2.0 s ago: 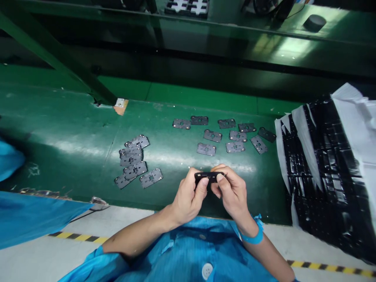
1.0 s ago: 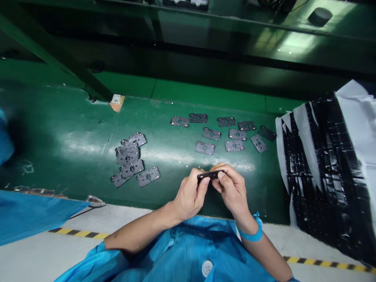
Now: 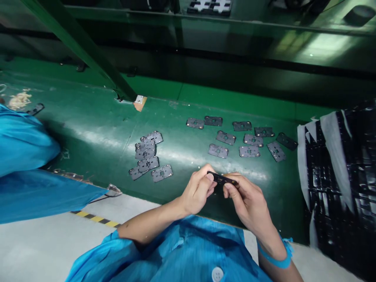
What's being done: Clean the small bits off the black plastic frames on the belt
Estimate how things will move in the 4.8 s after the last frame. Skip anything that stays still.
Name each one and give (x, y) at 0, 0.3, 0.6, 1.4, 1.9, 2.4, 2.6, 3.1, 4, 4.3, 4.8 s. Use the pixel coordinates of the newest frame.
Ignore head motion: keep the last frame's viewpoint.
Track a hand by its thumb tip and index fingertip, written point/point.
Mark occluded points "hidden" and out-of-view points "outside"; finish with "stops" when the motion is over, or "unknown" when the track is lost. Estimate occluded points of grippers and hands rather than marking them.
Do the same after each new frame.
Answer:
black plastic frame: (222, 179) (221, 181) (220, 181) (237, 172) (228, 172) (233, 183) (234, 185) (236, 189) (221, 189) (215, 189) (209, 190)
left hand: (213, 173)/(212, 184) (213, 173)/(211, 186) (211, 173)/(210, 184) (221, 180)/(224, 170) (222, 168)/(222, 173) (224, 182)/(221, 188) (223, 183)/(220, 191) (224, 188)/(223, 193) (214, 178)/(213, 189) (213, 174)/(209, 187) (208, 178)/(208, 192)
right hand: (227, 183)/(224, 190) (228, 185)/(225, 193) (226, 187)/(223, 194) (240, 177)/(235, 177) (243, 182)/(239, 170) (243, 179)/(238, 177) (244, 180)/(238, 181) (244, 183)/(239, 187) (232, 188)/(230, 185) (227, 192)/(225, 185) (226, 187)/(224, 185)

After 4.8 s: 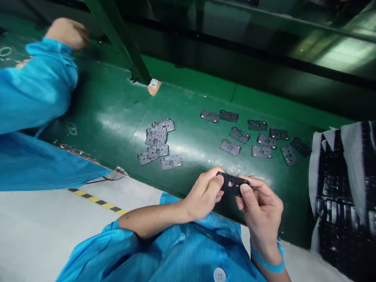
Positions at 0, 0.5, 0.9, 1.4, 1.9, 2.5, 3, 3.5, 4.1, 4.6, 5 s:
black plastic frame: (233, 184) (230, 186) (227, 187) (227, 188) (215, 185) (160, 160) (173, 166) (163, 160) stops
black plastic frame: (230, 147) (230, 147) (230, 147) (230, 147) (230, 147) (230, 147) (233, 148) (243, 171) (245, 175) stops
left hand: (225, 173)/(221, 187) (220, 173)/(218, 188) (217, 173)/(216, 188) (218, 175)/(218, 189) (211, 180)/(213, 185) (153, 161)/(154, 156) (182, 165)/(184, 159) (239, 172)/(230, 181) (242, 177)/(232, 184) stops
right hand: (242, 184)/(239, 181) (237, 189)/(235, 184) (234, 193)/(232, 186) (235, 193)/(233, 186) (224, 187)/(223, 182) (190, 170)/(187, 166) (236, 151)/(237, 147) (253, 173)/(245, 173) (255, 176)/(245, 177) (253, 176)/(244, 179) (256, 174)/(243, 177)

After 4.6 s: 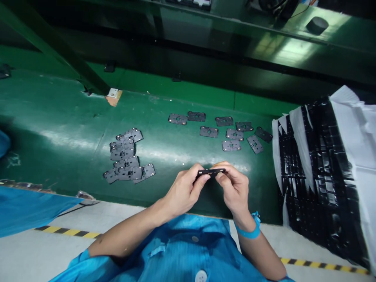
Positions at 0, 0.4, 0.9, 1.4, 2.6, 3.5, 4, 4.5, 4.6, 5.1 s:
black plastic frame: (211, 172) (212, 173) (213, 172) (211, 171) (211, 174) (221, 165) (207, 156) (208, 146) (214, 144) (220, 162)
left hand: (208, 175)/(201, 183) (208, 176)/(203, 184) (210, 175)/(203, 182) (201, 168)/(199, 181) (199, 166)/(197, 178) (201, 173)/(206, 178) unknown
right hand: (219, 171)/(211, 176) (221, 169)/(212, 174) (219, 171)/(212, 175) (216, 173)/(212, 179) (214, 181)/(206, 179) (230, 166)/(225, 174) (224, 164)/(220, 159) (241, 151)/(231, 141) (241, 149)/(234, 138) (235, 159)/(229, 154)

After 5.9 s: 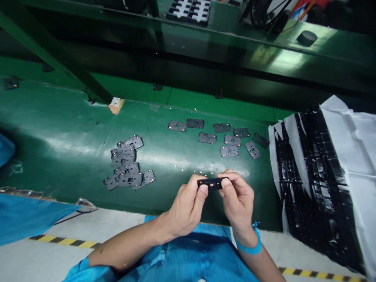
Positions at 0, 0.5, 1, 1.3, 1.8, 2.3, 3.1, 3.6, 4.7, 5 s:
black plastic frame: (213, 184) (206, 188) (202, 187) (201, 188) (199, 187) (191, 182) (156, 140) stops
black plastic frame: (157, 86) (157, 86) (157, 86) (157, 86) (157, 86) (157, 86) (157, 86) (185, 79) (209, 160) (209, 160)
black plastic frame: (219, 93) (219, 93) (219, 93) (219, 93) (219, 93) (219, 93) (219, 93) (246, 88) (229, 181) (215, 180)
left hand: (205, 186)/(208, 189) (196, 185)/(197, 195) (189, 179)/(190, 192) (187, 179)/(189, 193) (184, 177)/(183, 193) (176, 175)/(176, 179) (151, 128)/(150, 127) (190, 97)/(189, 87) (217, 176)/(214, 183) (210, 183)/(205, 195)
right hand: (224, 180)/(217, 180) (215, 182)/(207, 181) (207, 187)/(201, 184) (207, 190)/(201, 186) (203, 187)/(198, 181) (192, 178)/(188, 175) (239, 104)/(241, 103) (245, 100)/(247, 99) (226, 180)/(222, 173) (226, 179)/(216, 182)

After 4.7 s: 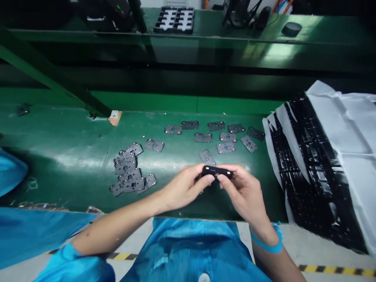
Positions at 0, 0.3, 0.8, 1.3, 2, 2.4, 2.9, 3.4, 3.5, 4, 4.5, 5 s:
black plastic frame: (217, 172) (207, 175) (207, 170) (207, 173) (202, 169) (196, 171) (197, 172) (199, 171) (199, 171) (198, 172) (198, 171) (211, 165)
left hand: (211, 171)/(210, 179) (206, 179)/(203, 191) (204, 175)/(201, 187) (204, 178)/(202, 188) (200, 174)/(199, 185) (192, 167)/(194, 184) (194, 168)/(192, 184) (196, 170)/(195, 183) (196, 168)/(194, 182) (194, 166)/(193, 181) (196, 171)/(194, 182) (205, 175)/(208, 168)
right hand: (220, 174)/(217, 168) (220, 173)/(212, 177) (215, 171)/(209, 172) (216, 169)/(210, 174) (211, 174)/(206, 170) (209, 175)/(202, 175) (209, 176)/(203, 177) (211, 174)/(207, 177) (211, 175)/(206, 177) (209, 178)/(202, 177) (210, 176)/(207, 178) (221, 169)/(218, 171)

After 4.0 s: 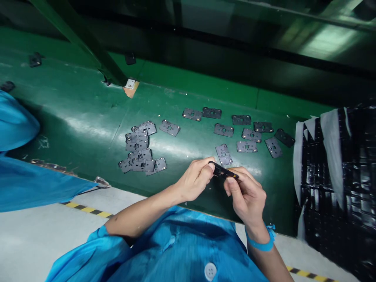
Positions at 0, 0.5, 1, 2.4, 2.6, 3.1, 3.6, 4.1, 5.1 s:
black plastic frame: (224, 172) (224, 170) (240, 168) (232, 179) (231, 181) (224, 179) (223, 178) (221, 180) (213, 179)
left hand: (215, 162)/(210, 177) (215, 167)/(211, 178) (225, 174)/(228, 167) (228, 181)/(226, 191) (226, 181)/(222, 190) (215, 172)/(212, 184) (213, 173)/(211, 185) (212, 171)/(212, 182) (202, 168)/(201, 182)
right hand: (229, 178)/(222, 175) (231, 176)/(225, 177) (246, 172)/(240, 173) (246, 176)/(240, 175) (245, 176)/(239, 179) (235, 178)/(232, 178) (233, 178)/(232, 176) (231, 179)/(229, 177) (220, 177)/(218, 174)

